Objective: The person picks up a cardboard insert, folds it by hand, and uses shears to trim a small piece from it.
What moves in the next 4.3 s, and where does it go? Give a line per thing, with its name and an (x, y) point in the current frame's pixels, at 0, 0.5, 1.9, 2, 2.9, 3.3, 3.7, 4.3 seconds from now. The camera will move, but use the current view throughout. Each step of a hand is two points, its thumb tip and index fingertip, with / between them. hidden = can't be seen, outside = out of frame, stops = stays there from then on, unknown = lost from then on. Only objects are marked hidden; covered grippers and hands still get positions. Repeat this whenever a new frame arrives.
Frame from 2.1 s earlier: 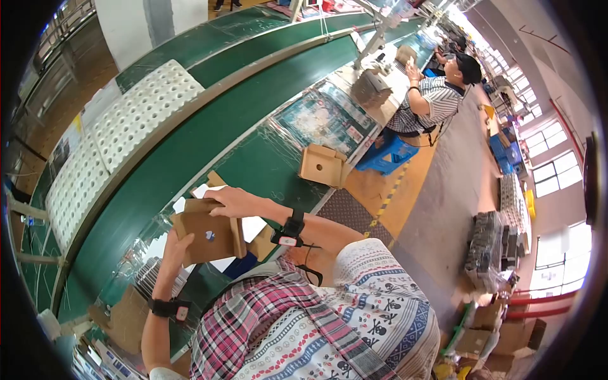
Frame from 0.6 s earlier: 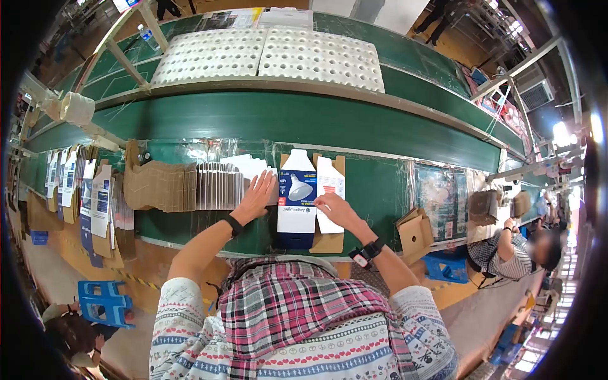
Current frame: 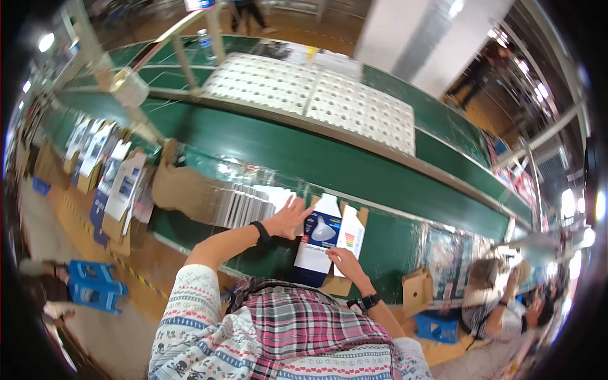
brown cardboard insert with hole: hidden (297, 218) (310, 247) (306, 248) (320, 247) (324, 248) (333, 222) (337, 219)
left hand: (294, 235)/(312, 205) (297, 200)/(302, 161) (306, 225)/(313, 217) (305, 228)/(314, 218) (323, 218)/(325, 225) (325, 229)/(322, 220) (317, 208)/(319, 197) (322, 213)/(327, 197)
right hand: (331, 255)/(328, 254) (335, 218)/(334, 207) (339, 237)/(333, 225) (336, 234)/(323, 230) (338, 238)/(338, 230) (338, 232)/(338, 224) (354, 231)/(349, 229) (361, 221)/(350, 215)

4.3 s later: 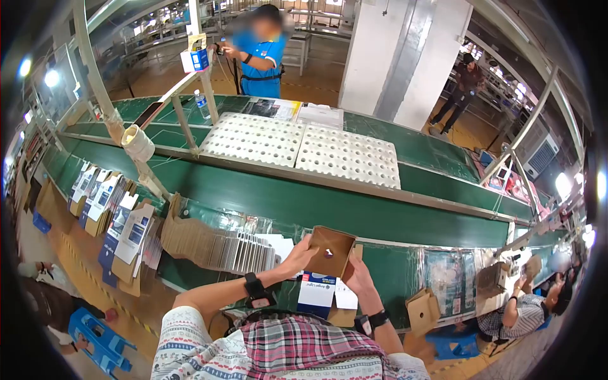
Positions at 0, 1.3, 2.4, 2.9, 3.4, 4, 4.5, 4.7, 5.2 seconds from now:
brown cardboard insert with hole: (330, 253) (333, 266) (424, 314) (424, 313) (420, 311) (425, 312) stops
left hand: (316, 249)/(319, 235) (320, 268)/(317, 255) (311, 283)/(312, 275) (294, 285)/(294, 280) (284, 289)/(282, 284) (291, 283)/(295, 261) (292, 279)/(304, 248) (291, 279)/(304, 248) (290, 279)/(301, 253)
right hand: (352, 251)/(341, 248) (347, 265)/(346, 263) (435, 326)/(442, 319) (433, 323)/(443, 320) (425, 299)/(431, 292) (378, 289)/(376, 286) (373, 300)/(371, 297) (367, 297)/(366, 295) (364, 301)/(363, 298)

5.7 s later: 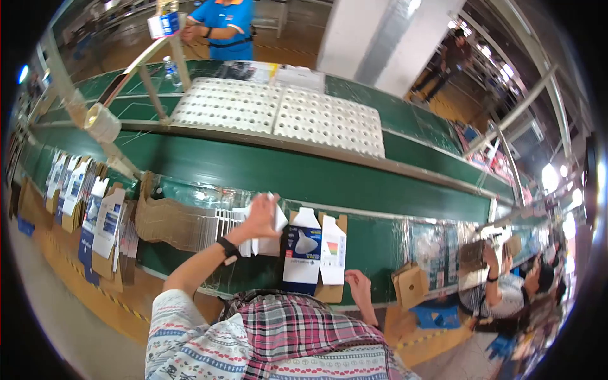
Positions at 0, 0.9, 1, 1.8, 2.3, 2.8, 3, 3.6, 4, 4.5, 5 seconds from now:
brown cardboard insert with hole: (269, 226) (299, 264) (302, 266) (312, 262) (309, 274) (307, 269) (303, 267) (304, 269) (309, 264) (314, 269) (329, 257)
left hand: (279, 232)/(276, 195) (304, 233)/(307, 218) (313, 248)/(315, 235) (305, 251)/(309, 237) (308, 260)/(310, 256) (305, 252)/(305, 252) (304, 250)/(307, 247) (303, 245)/(306, 241) (310, 243)/(311, 236) (314, 254)/(316, 244) (319, 256)/(317, 233)
right hand: (349, 276)/(348, 274) (319, 254)/(315, 248) (318, 256)/(314, 249) (330, 255)/(330, 242) (326, 246)/(318, 246) (319, 254)/(318, 249) (328, 249)/(316, 246) (315, 260)/(316, 258) (325, 252)/(326, 248) (327, 255)/(326, 248) (348, 255)/(347, 256)

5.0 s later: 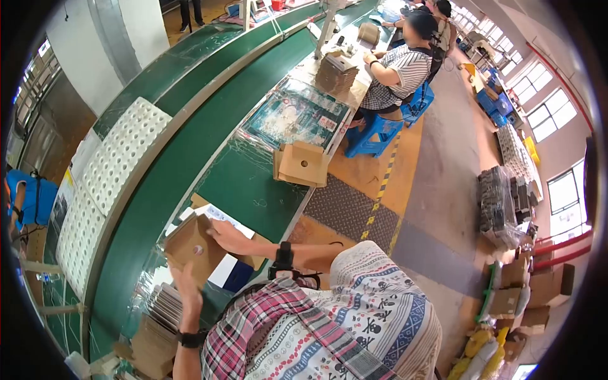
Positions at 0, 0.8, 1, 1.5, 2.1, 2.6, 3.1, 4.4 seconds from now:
brown cardboard insert with hole: (198, 250) (214, 238) (224, 226) (309, 167) (301, 165) (286, 165) (273, 162) hidden
stack of folded cardboard inserts: (300, 163) (300, 163) (300, 163) (300, 163) (298, 161) (285, 160) (268, 149) (269, 150)
left hand: (188, 263)/(172, 249) (206, 248)/(193, 230) (209, 238)/(207, 226) (243, 184)/(241, 183) (288, 161)/(279, 164) (275, 162)/(262, 162) (256, 171)/(238, 146) (257, 163)/(249, 137)
right hand: (205, 231)/(211, 229) (214, 216)/(208, 222) (234, 209)/(233, 200) (325, 162)/(325, 160) (314, 157)/(322, 152) (299, 153)/(307, 151) (284, 158)/(284, 134) (282, 160)/(278, 139)

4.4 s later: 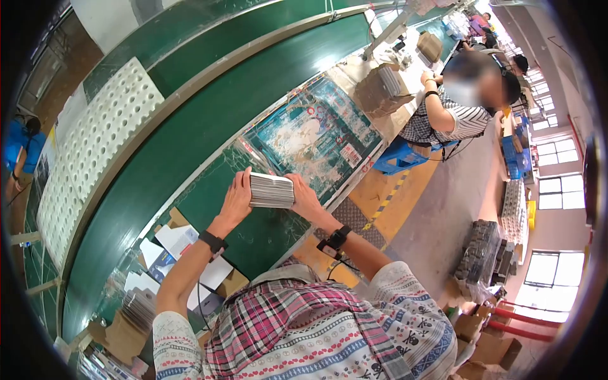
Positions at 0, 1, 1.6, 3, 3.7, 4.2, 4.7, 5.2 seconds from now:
stack of folded cardboard inserts: (272, 191) (316, 127) stops
brown cardboard insert with hole: hidden hidden hidden hidden (144, 347) (177, 318) (180, 322) (180, 322)
left hand: (253, 200)/(250, 168) (203, 240)/(200, 232) (159, 311)/(155, 307) (137, 325)/(134, 326) (135, 358)/(124, 344) (151, 321)/(150, 307) (152, 315)/(153, 300) (155, 318)/(158, 301)
right hand: (284, 203)/(286, 176) (325, 133)/(329, 135) (225, 199)/(222, 192) (187, 281)/(186, 278) (147, 314)/(138, 302) (170, 300)/(163, 287) (173, 311)/(170, 306) (175, 318)/(179, 301)

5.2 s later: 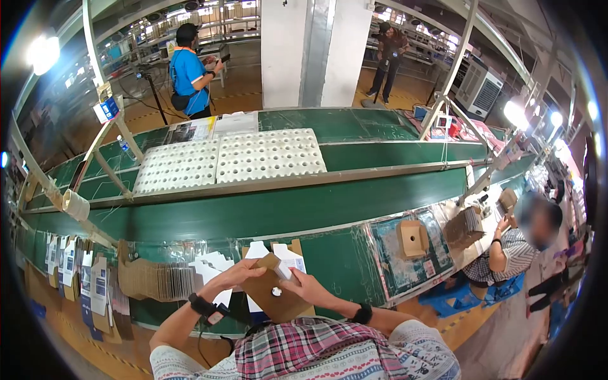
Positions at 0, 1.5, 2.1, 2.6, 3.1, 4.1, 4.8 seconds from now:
brown cardboard insert with hole: (276, 290) (278, 280) (284, 243) (271, 253) (285, 260) (319, 271) (413, 239)
left hand: (266, 271)/(272, 267) (262, 269)/(259, 258) (268, 251)/(257, 236) (253, 258)/(251, 242) (270, 258)/(270, 242) (318, 260)/(316, 245) (408, 233)/(427, 233)
right hand: (283, 281)/(287, 278) (286, 268)/(285, 259) (297, 245)/(294, 235) (299, 249)/(288, 250) (315, 253)/(309, 245) (341, 262)/(341, 254) (429, 239)/(430, 236)

